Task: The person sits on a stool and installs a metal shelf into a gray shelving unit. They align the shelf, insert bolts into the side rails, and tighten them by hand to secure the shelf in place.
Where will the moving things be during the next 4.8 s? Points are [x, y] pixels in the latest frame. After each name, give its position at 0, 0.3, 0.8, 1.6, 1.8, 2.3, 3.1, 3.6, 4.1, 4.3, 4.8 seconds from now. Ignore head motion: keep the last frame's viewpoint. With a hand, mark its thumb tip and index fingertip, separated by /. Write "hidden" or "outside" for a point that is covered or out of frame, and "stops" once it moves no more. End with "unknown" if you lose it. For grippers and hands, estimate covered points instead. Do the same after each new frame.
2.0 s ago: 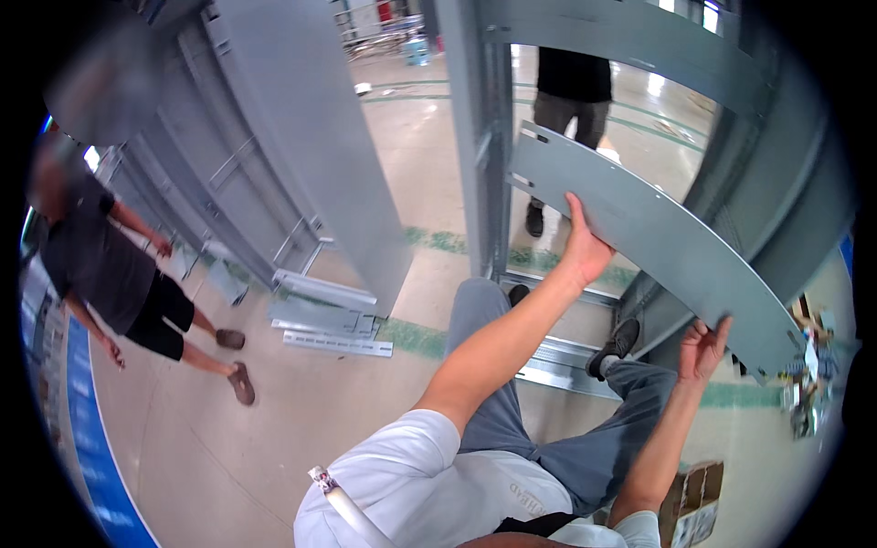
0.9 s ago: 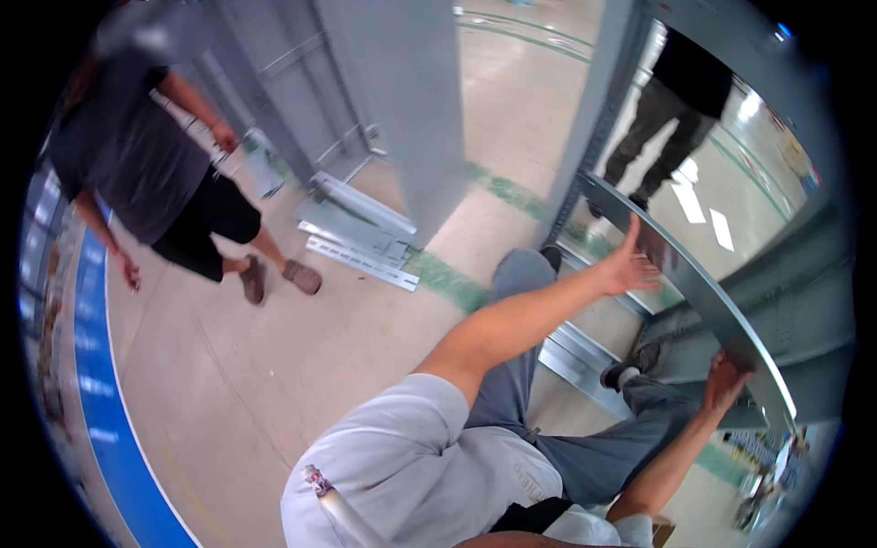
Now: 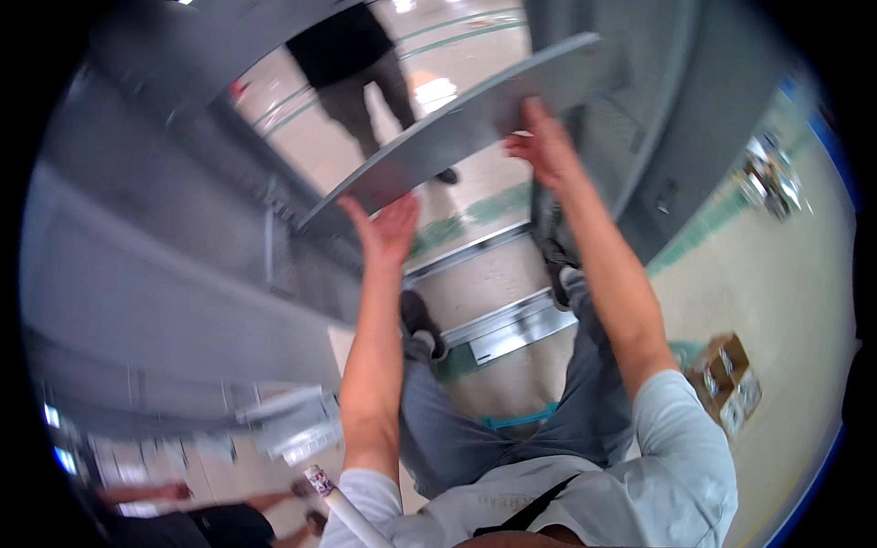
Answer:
gray metal shelf plate: [449, 134] [444, 153] [445, 134] [439, 132] [411, 145] [416, 143] [434, 126] [439, 110] [430, 111] stops
left hand: [339, 202]/[395, 192] [356, 197]/[398, 201] [346, 184]/[391, 175] [350, 173]/[371, 175] [359, 182]/[380, 178] [375, 171]/[388, 174] [367, 164]/[386, 162] [364, 153]/[376, 153] [377, 140]/[398, 144] [393, 139]/[398, 146] [401, 136]/[409, 140]
right hand: [529, 103]/[511, 114] [536, 111]/[511, 124] [561, 97]/[529, 103] [513, 110]/[489, 122] [508, 112]/[485, 130] [506, 113]/[491, 133] [501, 113]/[489, 118] [492, 102]/[482, 109] [488, 102]/[478, 110] [486, 104]/[480, 117] [564, 15]/outside

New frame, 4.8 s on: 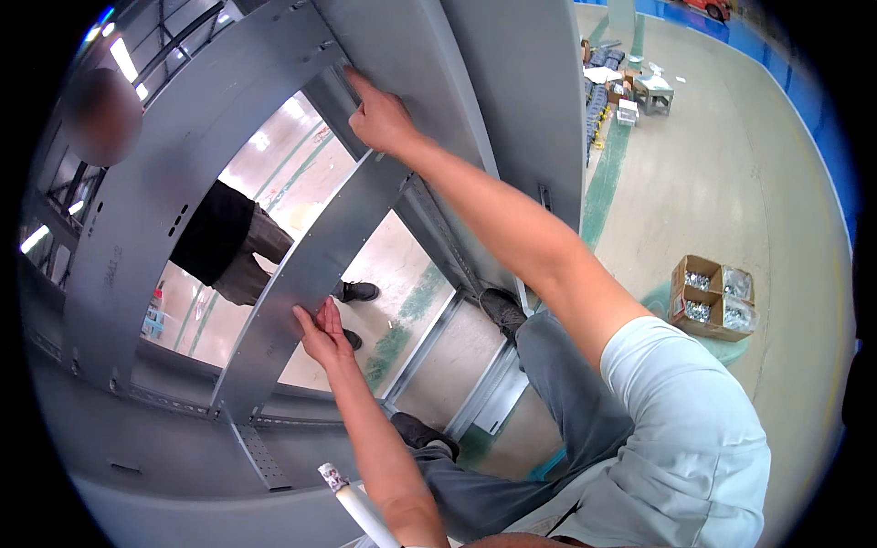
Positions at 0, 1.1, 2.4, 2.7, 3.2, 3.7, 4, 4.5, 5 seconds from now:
gray metal shelf plate: [308, 274] [303, 278] [305, 268] [282, 288] [285, 257] [268, 295] [303, 278] [295, 294] [299, 283]
left hand: [295, 307]/[306, 301] [295, 306]/[307, 302] [290, 310]/[303, 304] [278, 317]/[284, 310] [272, 311]/[286, 303] [277, 323]/[288, 308] [293, 312]/[306, 308] [299, 304]/[318, 306] [301, 297]/[316, 300]
right hand: [358, 112]/[353, 70] [380, 152]/[367, 117] [474, 425]/[450, 414] [508, 392]/[500, 384] [739, 275]/[739, 271] [731, 284]/[732, 282] [735, 284]/[736, 284] [719, 257]/[711, 253] [380, 287]/[373, 280]

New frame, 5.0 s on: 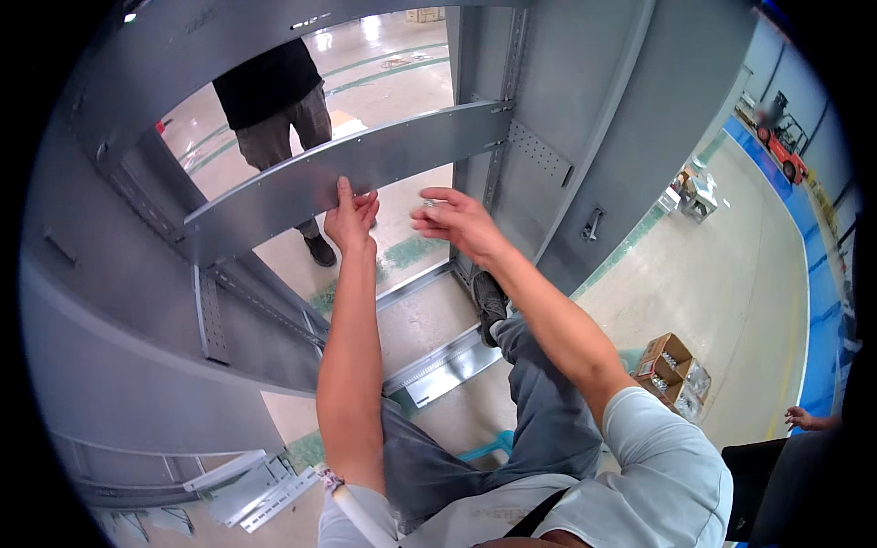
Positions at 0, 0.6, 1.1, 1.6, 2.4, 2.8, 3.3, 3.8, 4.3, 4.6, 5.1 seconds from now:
small silver bolt: [429, 207] [373, 214] [368, 220] [366, 217] [361, 212] [363, 216] [365, 215] [366, 216] [402, 187] [416, 185] [410, 190]
left hand: [341, 180]/[351, 192] [333, 182]/[352, 194] [338, 183]/[353, 194] [333, 183]/[346, 191] [331, 189]/[338, 187] [334, 187]/[344, 191] [338, 186]/[341, 191] [334, 187]/[340, 193] [330, 186]/[340, 191] [313, 194]/[328, 192] [317, 195]/[334, 193]
right hand: [436, 210]/[428, 201] [373, 221]/[370, 211] [373, 226]/[366, 212] [372, 216]/[372, 214] [367, 215]/[380, 228] [369, 219]/[373, 222] [370, 214]/[378, 223] [371, 216]/[373, 220] [413, 184]/[401, 189] [425, 182]/[413, 186] [419, 186]/[407, 191]

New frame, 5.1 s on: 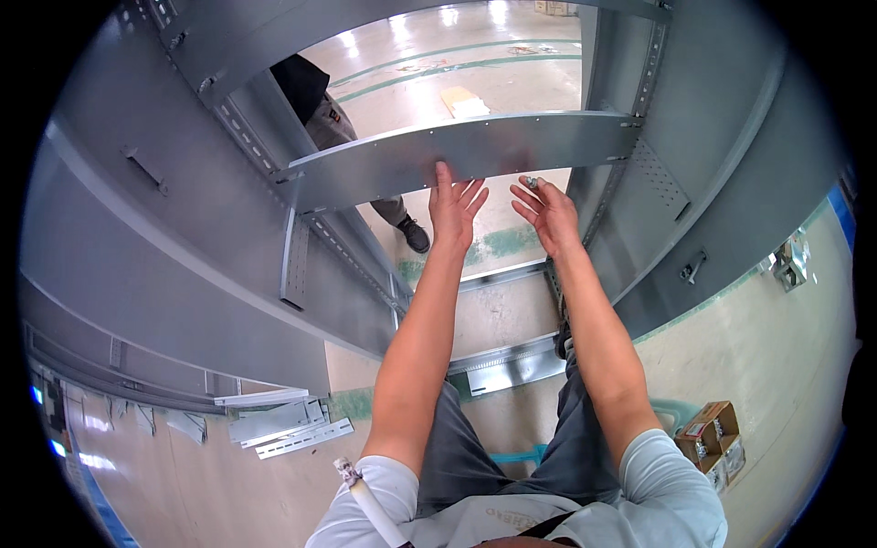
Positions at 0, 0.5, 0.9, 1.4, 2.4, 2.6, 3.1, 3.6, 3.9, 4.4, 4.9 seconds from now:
small silver bolt: [532, 182] [517, 197] [514, 214] [518, 213] [522, 223] [526, 218] [512, 221] [523, 223] stops
left hand: [438, 165]/[454, 166] [520, 215]/[514, 191] [518, 221]/[516, 207] [522, 222]/[521, 208] [521, 228]/[520, 216] [520, 225]/[519, 214] [507, 221]/[507, 211] [520, 229]/[521, 216] stops
right hand: [542, 180]/[529, 182] [529, 195]/[521, 203] [527, 210]/[519, 218] [533, 211]/[525, 215] [533, 217]/[528, 230] [543, 205]/[535, 224] [523, 215]/[523, 235] [533, 218]/[530, 234] stops

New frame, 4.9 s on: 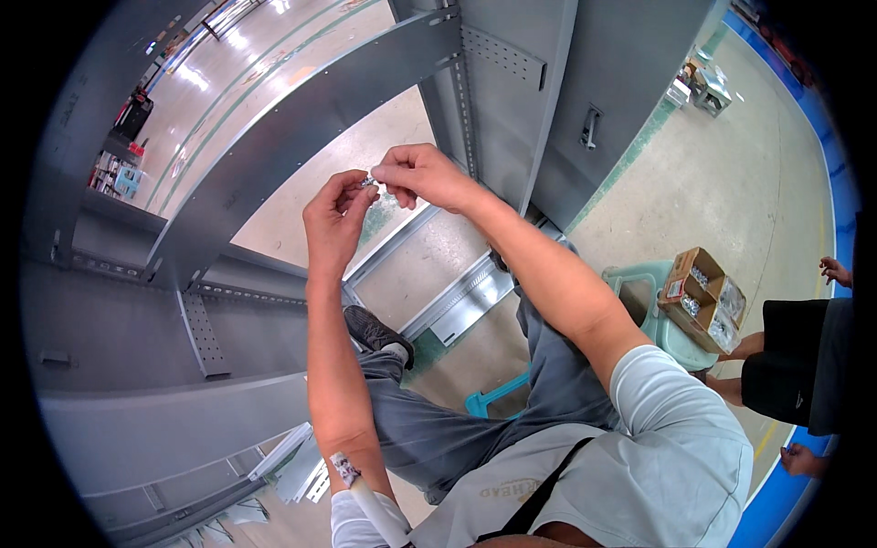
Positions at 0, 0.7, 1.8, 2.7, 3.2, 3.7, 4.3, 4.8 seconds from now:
left hand: [368, 190]/[364, 177] [357, 195]/[356, 180] [361, 193]/[359, 180] [368, 187]/[366, 177] [353, 177]/[366, 190] stops
right hand: [376, 170]/[384, 182] [367, 173]/[382, 192] [372, 180]/[378, 190] [378, 170]/[377, 176] [377, 178]/[373, 173] [375, 187]/[373, 181] stops

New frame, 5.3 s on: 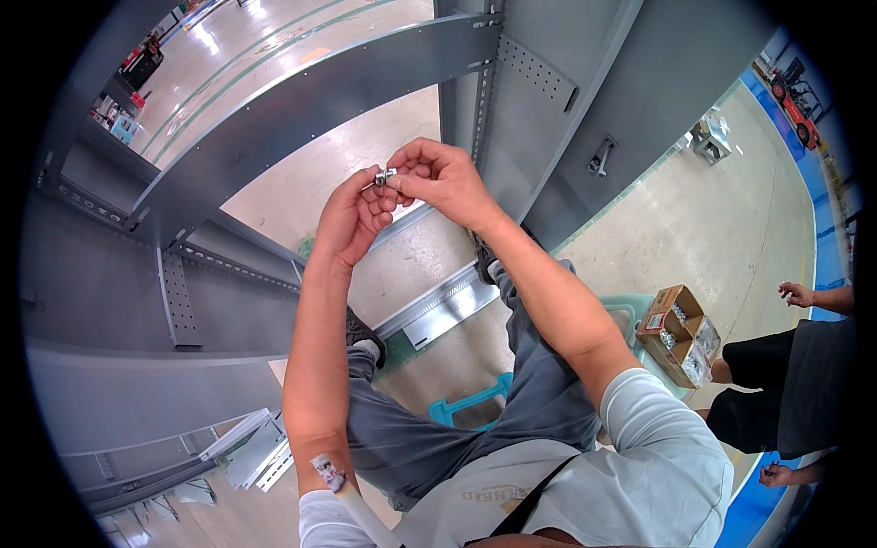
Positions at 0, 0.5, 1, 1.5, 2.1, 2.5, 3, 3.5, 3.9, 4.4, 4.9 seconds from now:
gray metal shelf plate: [304, 111] [304, 111] [304, 111] [304, 111] [304, 111] [310, 116] [273, 135] [316, 104] [312, 114] [318, 98] [321, 98]
small silver bolt: [384, 177] [391, 180] [396, 178] [395, 171] [417, 150] [172, 143] [176, 143] [180, 143] [440, 94] [436, 72] [437, 77]
silver nut and washers: hidden hidden [387, 202] [365, 195] hidden hidden hidden hidden hidden hidden hidden
left hand: [370, 165]/[388, 178] [382, 165]/[399, 176] [381, 166]/[392, 182] [361, 170]/[370, 175] [365, 119]/[370, 130] [390, 95]/[387, 81] [368, 99]/[377, 81] [374, 96]/[379, 131] [354, 95]/[366, 116] [275, 135]/[303, 141] [278, 138]/[305, 151]
right hand: [395, 178]/[393, 170] [397, 186]/[398, 177] [395, 185]/[401, 179] [401, 173]/[407, 167] [418, 145]/[417, 141] [172, 133]/[173, 128] [142, 195]/[139, 196] [177, 132]/[174, 134] [446, 84]/[443, 91] [439, 67]/[445, 73] [440, 70]/[446, 78]

